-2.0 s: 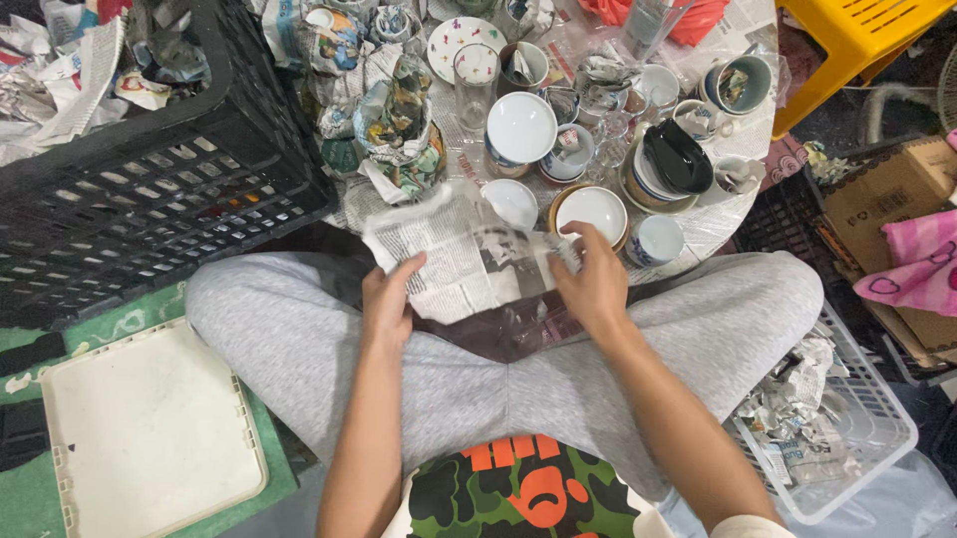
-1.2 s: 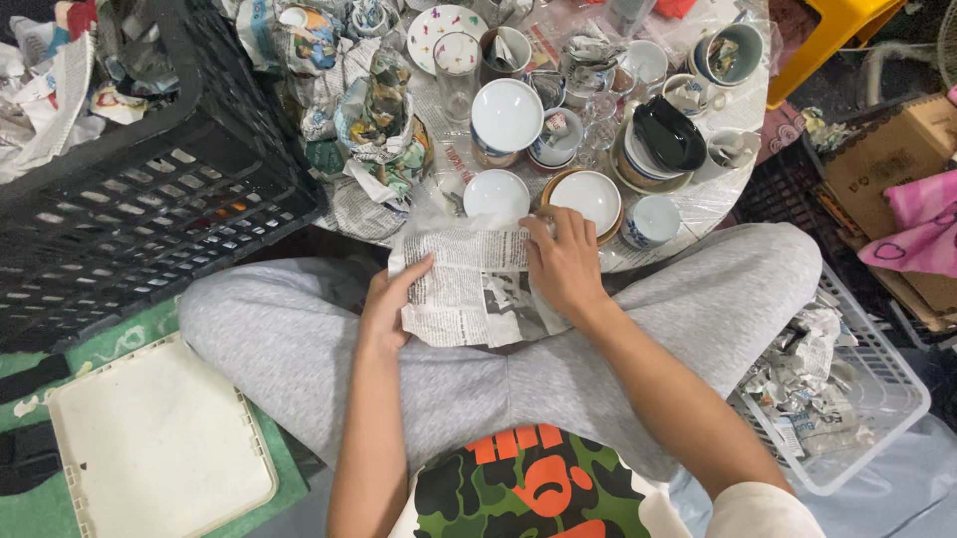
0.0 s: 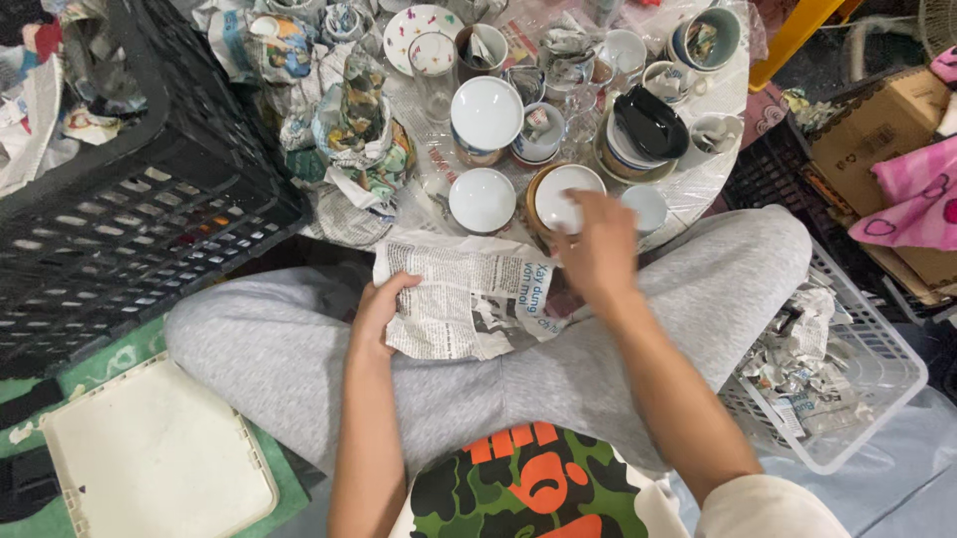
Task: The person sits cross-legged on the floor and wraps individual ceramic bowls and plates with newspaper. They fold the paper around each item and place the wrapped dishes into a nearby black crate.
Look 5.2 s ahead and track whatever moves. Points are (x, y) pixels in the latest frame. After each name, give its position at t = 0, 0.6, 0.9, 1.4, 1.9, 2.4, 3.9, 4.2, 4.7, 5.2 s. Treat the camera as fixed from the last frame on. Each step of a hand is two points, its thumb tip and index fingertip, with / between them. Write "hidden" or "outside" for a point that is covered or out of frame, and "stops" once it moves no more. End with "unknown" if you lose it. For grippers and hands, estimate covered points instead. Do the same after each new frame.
small newspaper sheet: (467, 296) (473, 297) (422, 318) (420, 289) (496, 299) (502, 297) (465, 314) (465, 315) (469, 320) (475, 301)
small blue-and-white ceramic cup: (641, 209) (632, 180) (462, 290) (466, 273) (471, 278) (461, 281) (466, 304) (464, 302) stops
left hand: (415, 276)/(421, 268) (422, 268)/(436, 262) (391, 262)/(404, 245) (377, 273)/(407, 256) (446, 280)/(462, 272) (446, 280)/(445, 248) (457, 297)/(459, 270) (459, 291)/(470, 267) (463, 300)/(478, 268) (444, 280)/(450, 249)
right hand: (558, 229)/(567, 194) (614, 215)/(626, 205) (482, 327)/(474, 309) (480, 319)/(473, 299) (486, 321)/(471, 304) (513, 270)/(538, 207) (478, 290)/(473, 266) (475, 302)/(458, 257) (478, 285)/(468, 269) (526, 279)/(502, 279)

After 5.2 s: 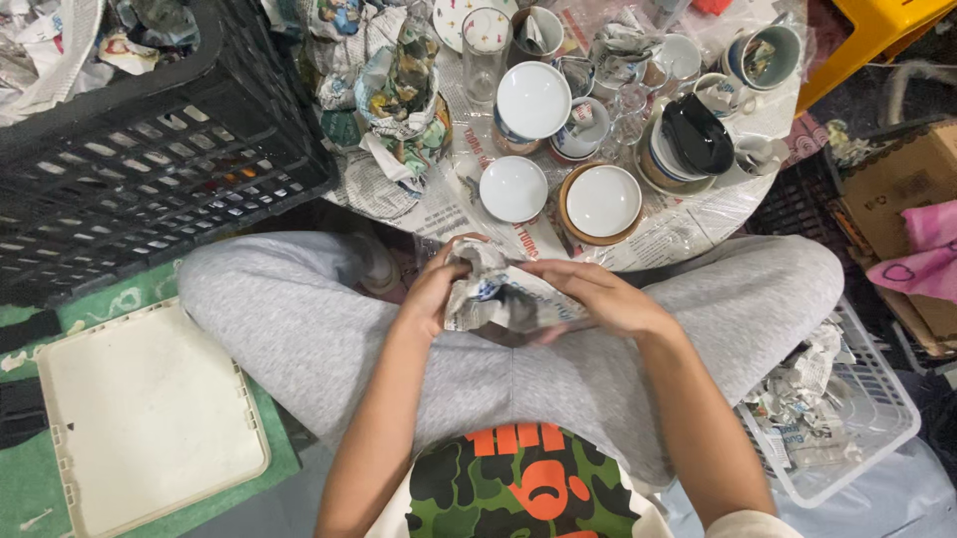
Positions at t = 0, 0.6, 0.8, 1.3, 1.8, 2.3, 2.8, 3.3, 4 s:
small newspaper sheet: (501, 293) (472, 289) (470, 292) (472, 299) (480, 285) (500, 275) (473, 276) (501, 287) (505, 288)
left hand: (470, 268)/(480, 237) (475, 259)/(490, 246) (468, 254)/(491, 249) (474, 264)/(494, 260) (480, 267)/(492, 247) (506, 282)/(505, 245) (471, 272)/(483, 242) (473, 279)/(501, 246) (479, 262)/(487, 262)
right hand: (560, 278)/(533, 275) (487, 292)/(490, 274) (495, 292)/(485, 283) (467, 347)/(455, 286) (476, 311)/(473, 296) (512, 286)/(519, 260) (476, 303)/(481, 286) (515, 260)/(510, 263) (498, 268)/(511, 274)

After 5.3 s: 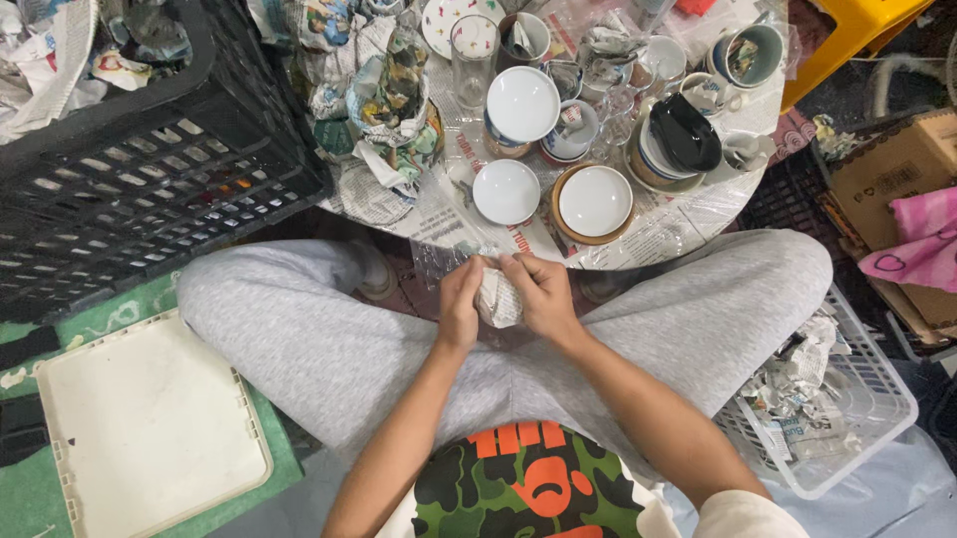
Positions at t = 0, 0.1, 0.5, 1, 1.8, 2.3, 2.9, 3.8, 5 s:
small newspaper sheet: (498, 296) (501, 302) (484, 292) (470, 200) (477, 119) outside (426, 21) (428, 45) hidden
left hand: (474, 267)/(497, 281) (487, 262)/(500, 279) (470, 250)/(472, 278) (470, 202)/(456, 156) (449, 93)/(467, 87) (428, 72)/(458, 57) (483, 146)/(491, 128) (482, 169)/(489, 150) (495, 192)/(500, 180)
right hand: (506, 263)/(509, 288) (508, 265)/(505, 286) (486, 273)/(482, 268) (479, 236)/(490, 211) (459, 156)/(458, 67) (466, 23)/outside (407, 29)/outside (400, 36)/(424, 29) (424, 33)/(381, 39)

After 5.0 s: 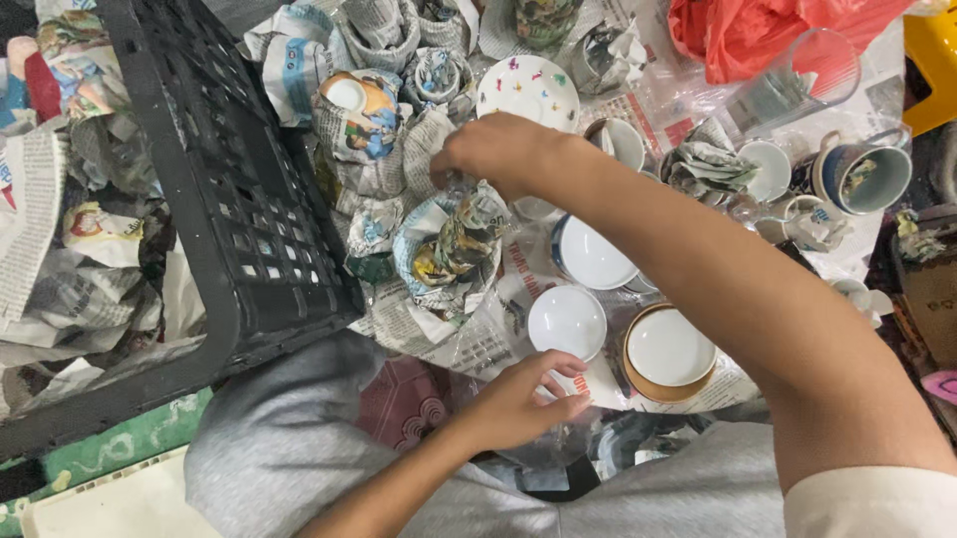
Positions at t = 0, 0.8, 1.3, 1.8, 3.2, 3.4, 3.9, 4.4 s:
small clear glass: hidden (568, 364) (530, 358) (519, 350) hidden hidden hidden hidden
large newspaper sheet with blue headlines and photo: hidden hidden hidden hidden (733, 500) (709, 512) outside outside
left hand: (583, 406)/(583, 367) (526, 388)/(503, 345) (521, 365)/(507, 357) (541, 373)/(509, 328) outside outside outside outside
right hand: (497, 177)/(443, 183) (557, 394)/(568, 324) (550, 410)/(554, 343) (742, 419)/(748, 389) (714, 529)/(723, 497) (705, 523)/(703, 503) outside outside

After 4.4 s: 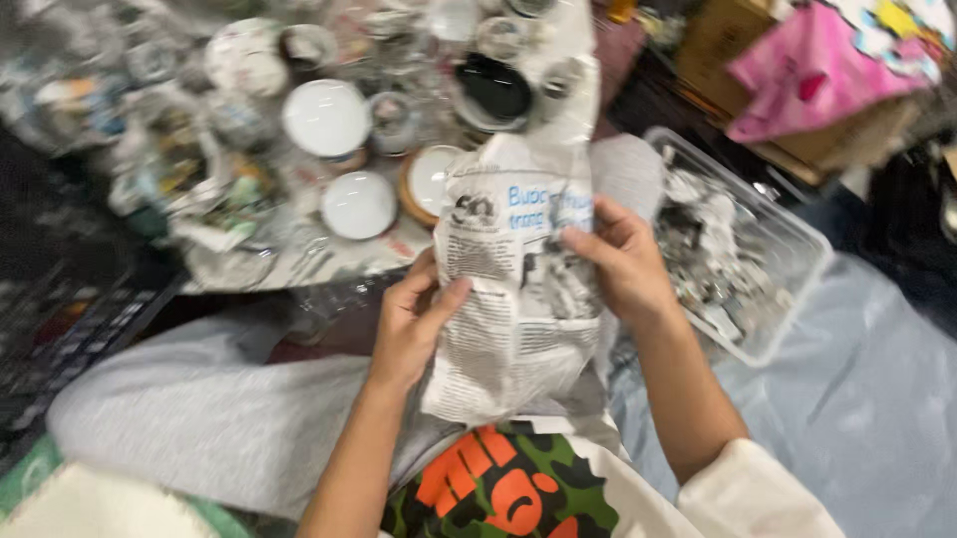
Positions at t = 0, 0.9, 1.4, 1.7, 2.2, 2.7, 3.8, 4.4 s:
small clear glass: hidden hidden (234, 247) (234, 247) (234, 247) (234, 247) (234, 247) (196, 466)
large newspaper sheet with blue headlines and photo: (513, 276) (294, 357) (272, 400) (281, 401) (266, 408) (255, 433) (275, 431) (210, 453)
left hand: (463, 285)/(470, 263) (269, 366)/(253, 350) (179, 437)/(137, 434) (173, 454)/(140, 431) (190, 440)/(116, 437) (184, 467)/(86, 448) (180, 450)/(68, 435) (169, 467)/(53, 444)
right hand: (568, 231)/(562, 204) (347, 369)/(333, 304) (321, 320)/(313, 292) (288, 295)/(270, 247) (290, 278)/(277, 240) (296, 271)/(291, 236) (283, 245)/(276, 223) (233, 471)/(196, 463)

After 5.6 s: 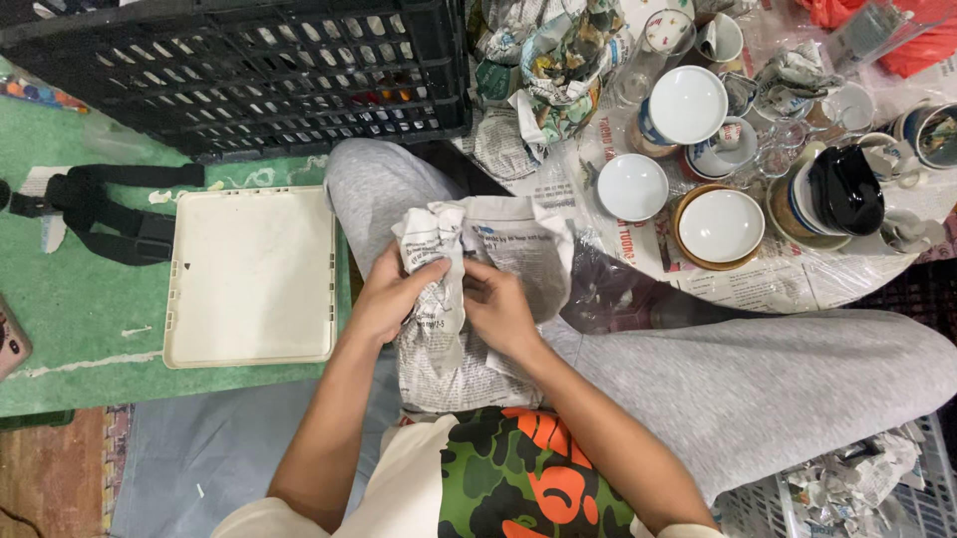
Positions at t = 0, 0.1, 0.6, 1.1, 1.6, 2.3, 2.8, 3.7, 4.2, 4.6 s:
large newspaper sheet with blue headlines and photo: (471, 299) (466, 298) (507, 289) (560, 309) (568, 304) (548, 309) (555, 260) (545, 279) (543, 324) (546, 300)
left hand: (444, 263)/(439, 237) (439, 259)/(432, 231) (475, 256)/(479, 236) (494, 256)/(518, 254) (518, 279)/(533, 267) (542, 266)/(544, 246) (549, 246)/(540, 215) (521, 237)/(525, 216) (523, 231)/(536, 234) (527, 232)/(540, 229)
right hand: (448, 294)/(440, 257) (465, 284)/(467, 251) (552, 280)/(565, 232) (617, 295)/(693, 230) (615, 280)/(688, 222) (649, 265)/(644, 258) (670, 286)/(661, 262) (602, 295)/(620, 266) (604, 345)/(611, 325) (603, 324)/(615, 271)

